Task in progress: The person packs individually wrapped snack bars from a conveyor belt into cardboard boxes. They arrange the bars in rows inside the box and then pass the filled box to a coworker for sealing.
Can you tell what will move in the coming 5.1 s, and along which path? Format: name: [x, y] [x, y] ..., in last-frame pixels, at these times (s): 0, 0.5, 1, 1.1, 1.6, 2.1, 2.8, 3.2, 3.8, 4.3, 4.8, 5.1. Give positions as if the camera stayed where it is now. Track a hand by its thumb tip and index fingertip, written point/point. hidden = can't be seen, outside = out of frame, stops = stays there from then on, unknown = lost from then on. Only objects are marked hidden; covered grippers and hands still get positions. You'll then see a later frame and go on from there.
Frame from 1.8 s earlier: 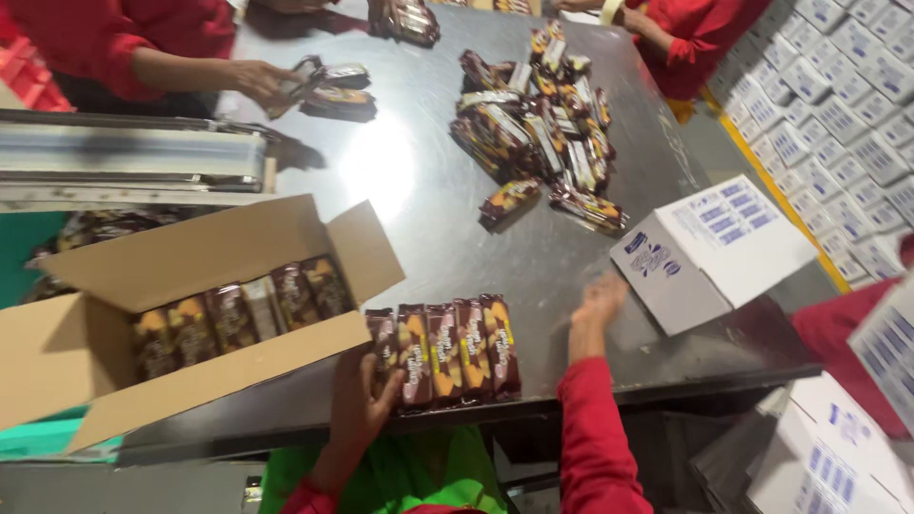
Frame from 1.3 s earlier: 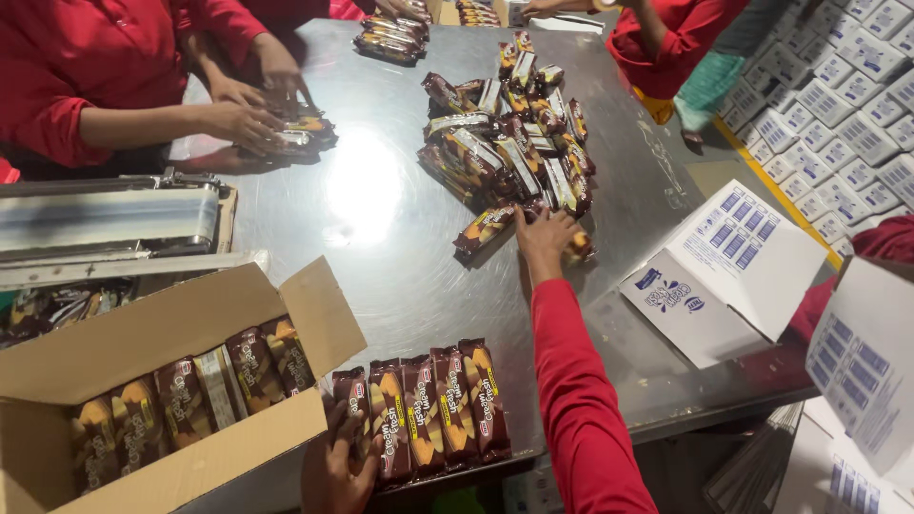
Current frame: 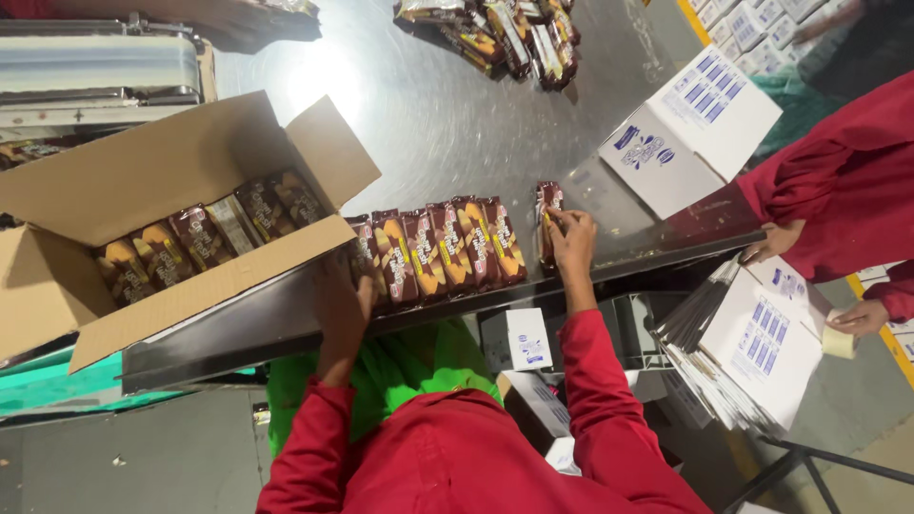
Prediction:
row of brown wrapped snack bars: [436, 251] [432, 250] [264, 135] [196, 107] [185, 198] [223, 215] [200, 244] stops
brown wrapped snack bar: [548, 223] [538, 216] [538, 216] [538, 216] [538, 216] [538, 216] [536, 210] [429, 209] [418, 175] [433, 185] [436, 236] [420, 256]
bunch of brown and silver snack bars: hidden hidden hidden hidden hidden [469, 45] [469, 45] [469, 45] [472, 53] [452, 62] [466, 176] [478, 198]
brown wrapped snack bar: hidden hidden hidden hidden hidden hidden hidden hidden hidden [444, 14] [394, 123] [394, 123]
left hand: [369, 274]/[334, 244] [394, 263]/[348, 250] [166, 201]/outside [121, 161]/outside [104, 235]/[6, 235] [198, 265]/[180, 208] [291, 301]/[275, 249] [441, 201]/[409, 163] [425, 206]/[387, 167] [435, 201]/[397, 160] [431, 212]/[418, 179] [424, 222]/[411, 184]
right hand: [546, 227]/[548, 212] [481, 248]/[517, 222] [381, 150]/[464, 98] [335, 123]/[405, 66] [253, 150]/[270, 99] [270, 203]/[268, 183] [518, 212]/[540, 175] [457, 188]/[465, 165] [483, 5]/outside [440, 50]/[458, 21] [445, 189]/[475, 165] [476, 227]/[491, 186]

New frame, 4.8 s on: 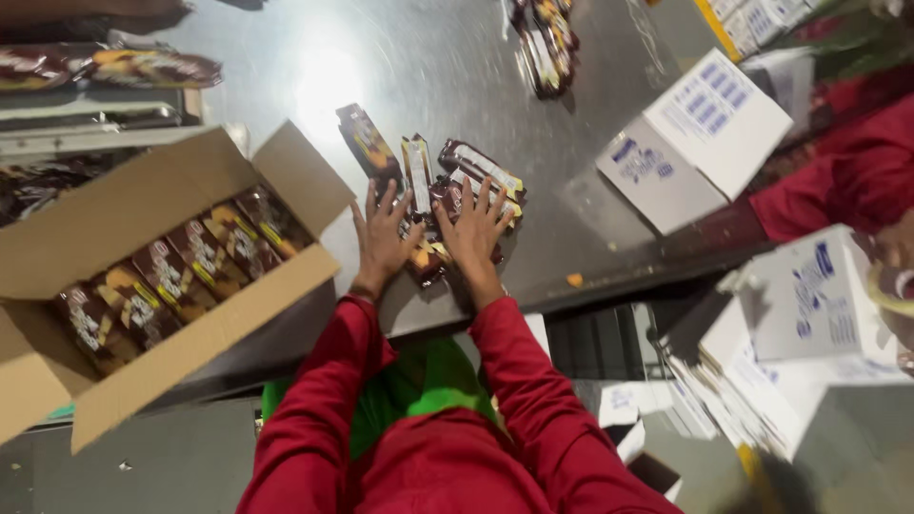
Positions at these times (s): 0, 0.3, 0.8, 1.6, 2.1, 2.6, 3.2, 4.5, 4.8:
brown wrapped snack bar: [421, 257] [405, 277] [405, 263] hidden hidden hidden hidden hidden hidden
bunch of brown and silver snack bars: [457, 193] [468, 216] [493, 225] [442, 243] [432, 265] [430, 243] [170, 193] [176, 212] [174, 255]
left hand: [422, 227]/[409, 193] [415, 238]/[402, 198] [440, 237]/[431, 223] [422, 238]/[414, 204] [401, 273]/[373, 239] [396, 253]/[357, 232] [131, 271]/outside [177, 258]/[127, 226] [367, 318]/[357, 309]
right hand: [439, 203]/[471, 177] [469, 243]/[486, 200] [498, 233]/[532, 205] [499, 239]/[514, 216] [503, 254]/[518, 229] [480, 232]/[509, 214] [317, 171]/[387, 93] [204, 150]/[211, 135] [240, 163]/[224, 149]

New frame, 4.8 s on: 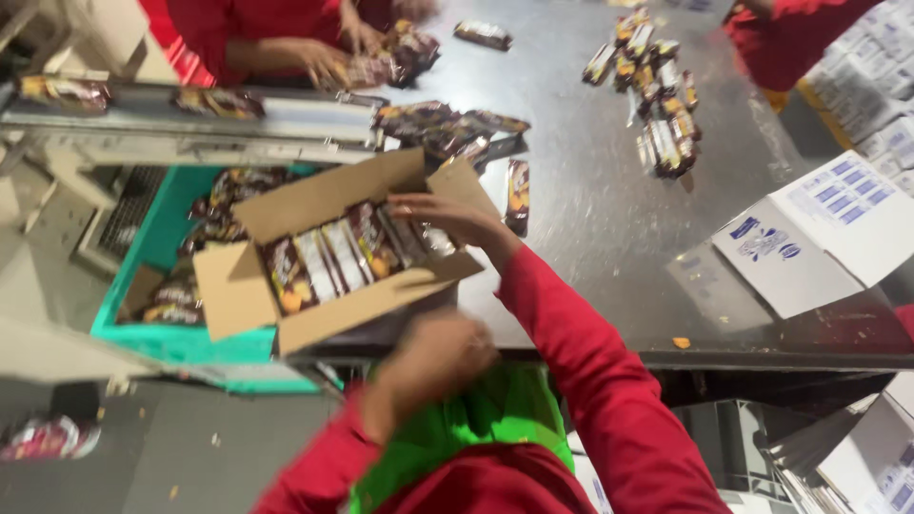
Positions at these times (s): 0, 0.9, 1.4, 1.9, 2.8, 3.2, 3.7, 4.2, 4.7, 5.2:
brown wrapped snack bar: [517, 194] [524, 166] [524, 152] [512, 142] [511, 219] [504, 256] [507, 292] [500, 298] [500, 302] [496, 288]
bunch of brown wrapped snack bars: [454, 131] [454, 131] [454, 131] [438, 133] [576, 229] [595, 278] [589, 309] [575, 302] [570, 307] [568, 290]
left hand: [478, 356]/[468, 347] [518, 203]/[496, 182] [533, 188]/[515, 167] [500, 177]/[478, 158] [529, 229]/[507, 225] [516, 288]/[504, 265] [508, 309]/[493, 283] [514, 313]/[494, 284] [526, 318]/[501, 283] [534, 337]/[528, 307]
right hand: [407, 209]/[393, 198] [652, 181]/[702, 196] [619, 125]/[667, 105] [408, 165]/[389, 111] [532, 227]/[542, 188] [553, 264]/[574, 241] [561, 373]/[578, 342] [603, 310]/[616, 303] [668, 303]/[694, 295] [605, 334]/[582, 320]

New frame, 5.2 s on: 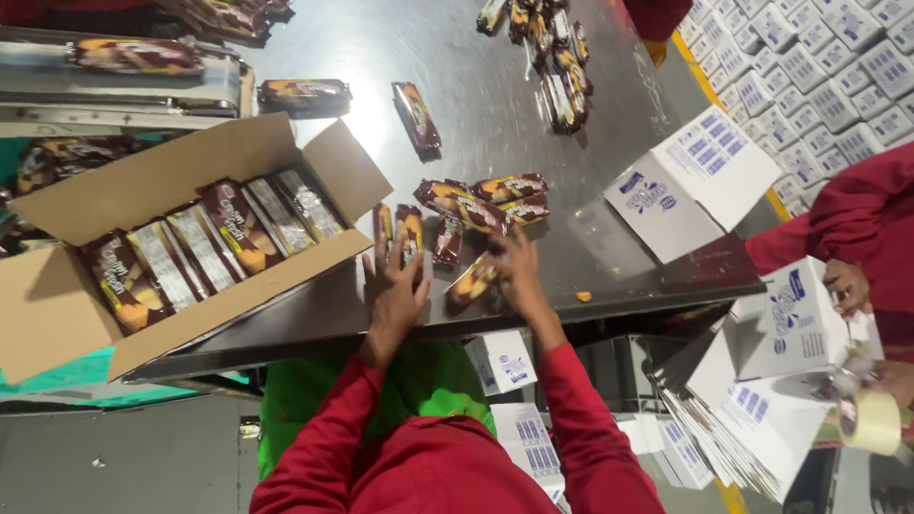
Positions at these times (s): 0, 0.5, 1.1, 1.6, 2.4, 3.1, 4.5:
brown wrapped snack bar: [383, 236] [386, 232] [398, 223] [367, 253] [379, 257] [369, 257] hidden
bunch of brown wrapped snack bars: [460, 236] [468, 228] [462, 250] [447, 266] [453, 268] [440, 268] [208, 207]
left hand: [431, 284]/[423, 256] [432, 272]/[423, 250] [455, 273]/[445, 229] [394, 278]/[381, 244] [427, 291]/[400, 246] [393, 266]/[348, 262] [167, 218]/[149, 178]
right hand: [498, 275]/[476, 264] [490, 217]/[499, 191] [478, 259]/[513, 232] [484, 259]/[510, 229] [517, 277]/[519, 259] [492, 254]/[501, 250] [246, 146]/[237, 134]

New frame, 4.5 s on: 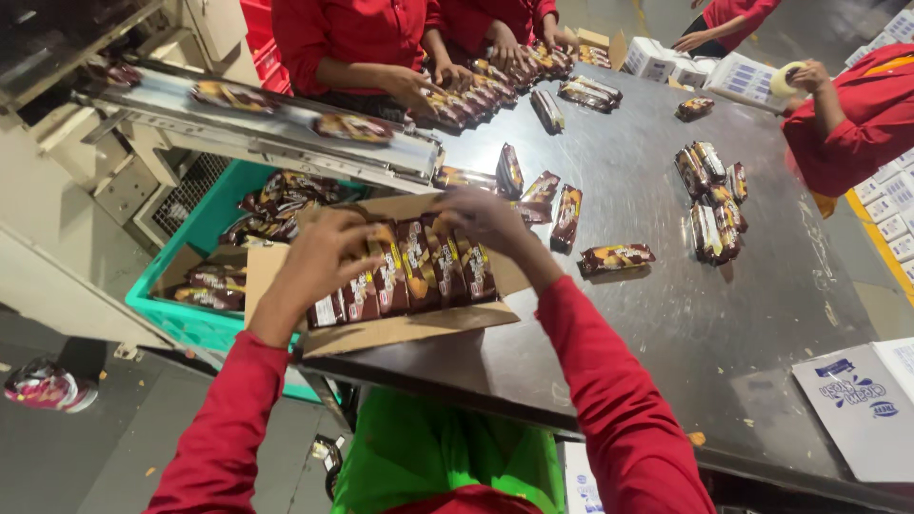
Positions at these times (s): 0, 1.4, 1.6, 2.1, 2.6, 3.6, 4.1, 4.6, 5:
cardboard box with brown flaps: [386, 274] [769, 379] [794, 346] [863, 285] [832, 183] stops
white printed cardboard box: [864, 407] [864, 407] [864, 407] [864, 407] [864, 407] [879, 351] [772, 302] [463, 298] [458, 307]
bunch of brown wrapped snack bars: [407, 267] [725, 368] [742, 334] [806, 293] [821, 171] stops
left hand: [374, 267]/[372, 234] [619, 378]/[613, 353] [613, 381]/[614, 352] [601, 372]/[609, 340] [601, 380]/[610, 346] [525, 353]/[530, 342] [440, 352]/[437, 325] [356, 260]/[366, 251] [391, 273]/[358, 255]
right hand: [446, 224]/[440, 212] [627, 416]/[651, 422] [690, 390]/[720, 400] [771, 342]/[796, 369] [851, 312]/[907, 314] [796, 437]/[835, 451] [752, 415]/[764, 416] [583, 273]/[587, 262] [548, 285]/[570, 254]

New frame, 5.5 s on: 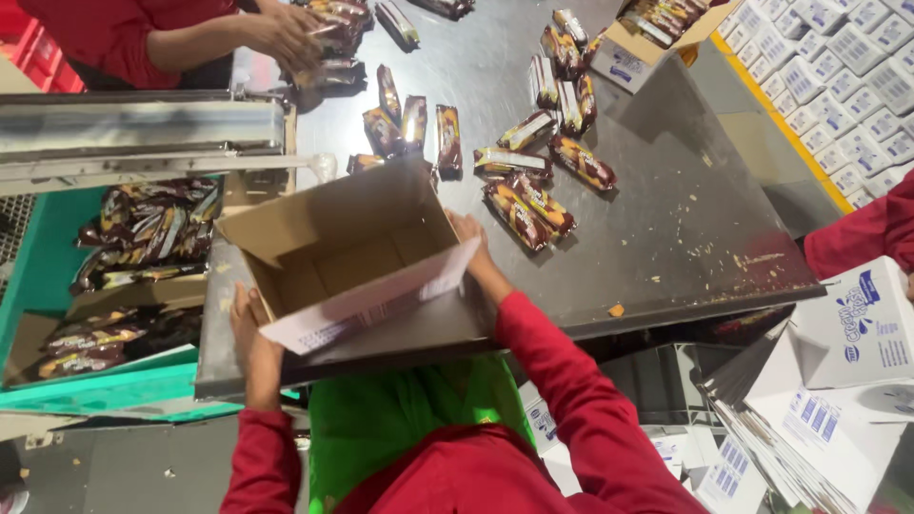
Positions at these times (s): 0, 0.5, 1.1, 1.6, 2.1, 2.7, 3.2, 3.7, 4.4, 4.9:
white printed cardboard box: [350, 257] [344, 238] [358, 232] hidden hidden [169, 243] [161, 249] [203, 273] stops
small bunch of wrapped snack bars: [411, 136] [411, 136] [411, 136] [411, 136] [411, 136] [399, 110] [467, 196] [459, 284] [462, 274] [460, 264]
left hand: [257, 298]/[243, 286] [254, 219]/[206, 191] [268, 212]/[238, 210] unknown
right hand: [442, 232]/[445, 210] [399, 274]/[357, 227] [400, 286]/[384, 254] unknown

